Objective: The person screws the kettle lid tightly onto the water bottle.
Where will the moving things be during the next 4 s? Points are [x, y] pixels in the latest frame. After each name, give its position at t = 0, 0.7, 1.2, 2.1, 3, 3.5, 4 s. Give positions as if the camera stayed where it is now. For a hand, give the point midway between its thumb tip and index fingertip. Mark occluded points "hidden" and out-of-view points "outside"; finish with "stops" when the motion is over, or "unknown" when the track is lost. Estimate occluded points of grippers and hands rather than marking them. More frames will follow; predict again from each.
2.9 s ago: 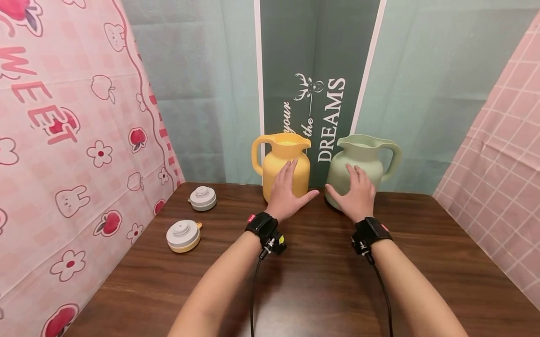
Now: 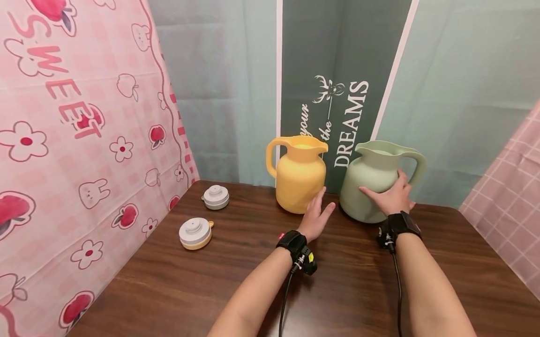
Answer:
green thermos jug: [373, 183] [371, 183] [371, 183] [366, 193] [355, 206] [347, 213] [340, 221]
left hand: [336, 195] [334, 196] [331, 198] [331, 199] [329, 198] [322, 195] [313, 195]
right hand: [390, 178] [390, 174] [389, 173] [386, 184] [378, 199] [370, 206] [361, 214]

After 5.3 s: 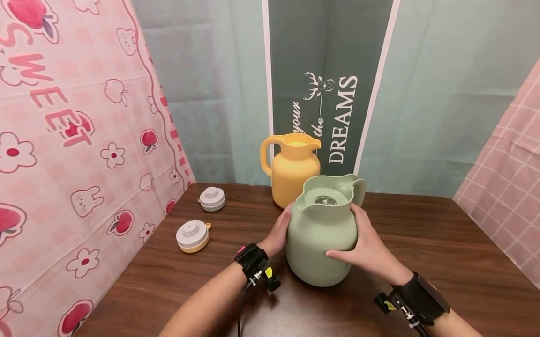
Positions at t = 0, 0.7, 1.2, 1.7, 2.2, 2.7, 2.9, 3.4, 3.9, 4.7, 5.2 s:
green thermos jug: [321, 232] [315, 241] [314, 242] [317, 243] [318, 243] [315, 242] stops
left hand: [300, 206] [295, 209] [292, 210] [303, 233] [311, 240] [308, 235] [305, 234] [302, 235] [298, 229] [290, 242] [293, 242]
right hand: [343, 227] [334, 235] [340, 233] [369, 207] [357, 220] [355, 228] [355, 233] [357, 239] [356, 243] [349, 262] [336, 266]

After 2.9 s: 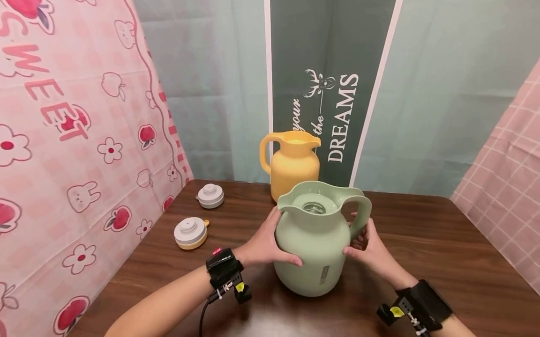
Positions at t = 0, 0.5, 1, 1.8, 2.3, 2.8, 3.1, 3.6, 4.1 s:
left hand: [305, 232] [301, 233] [297, 228] [289, 240] [292, 241] [293, 239] [284, 230] [245, 196] [224, 190]
right hand: [355, 231] [356, 238] [355, 242] [347, 261] [335, 265] [335, 262] stops

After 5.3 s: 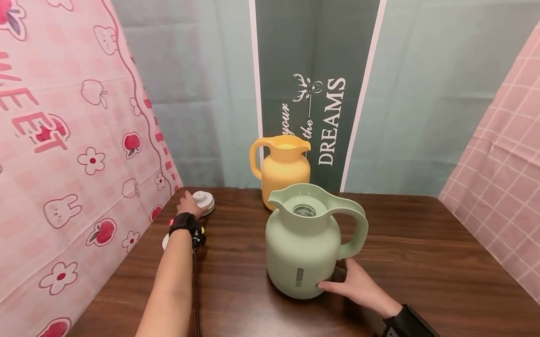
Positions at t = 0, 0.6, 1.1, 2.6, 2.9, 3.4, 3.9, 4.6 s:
green and white lid: [203, 202] [204, 204] [220, 210] [237, 258] [237, 269] [238, 272] [236, 271] [213, 212]
left hand: [200, 201] [204, 202] [221, 209] [240, 254] [239, 268] [242, 272] [242, 270] [214, 210]

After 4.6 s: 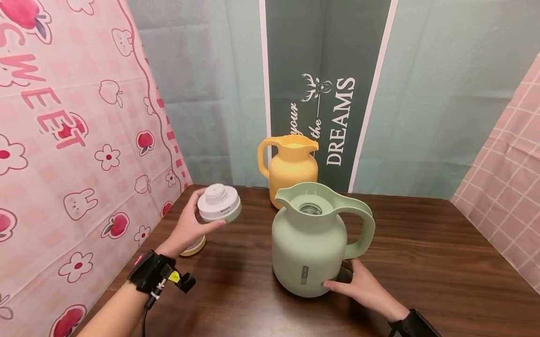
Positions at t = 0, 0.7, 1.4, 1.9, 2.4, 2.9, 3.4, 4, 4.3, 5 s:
green and white lid: [219, 204] [245, 169] [274, 147] [313, 170] [316, 178] [319, 190] [319, 192] [319, 197] stops
left hand: [222, 207] [248, 168] [277, 145] [319, 168] [328, 177] [337, 189] [335, 190] [339, 197] stops

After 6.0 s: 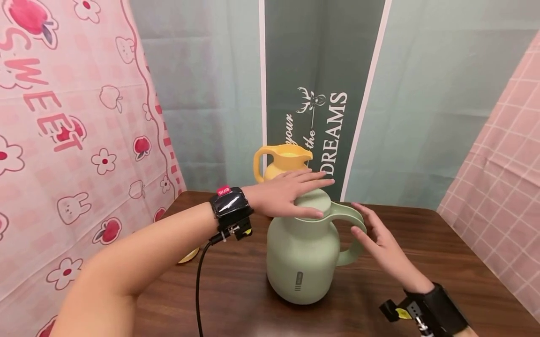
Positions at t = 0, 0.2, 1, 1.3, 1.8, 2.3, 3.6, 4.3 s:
left hand: [334, 200] [339, 202] [317, 191] [306, 189] [299, 191] [297, 198] [306, 206] [312, 208]

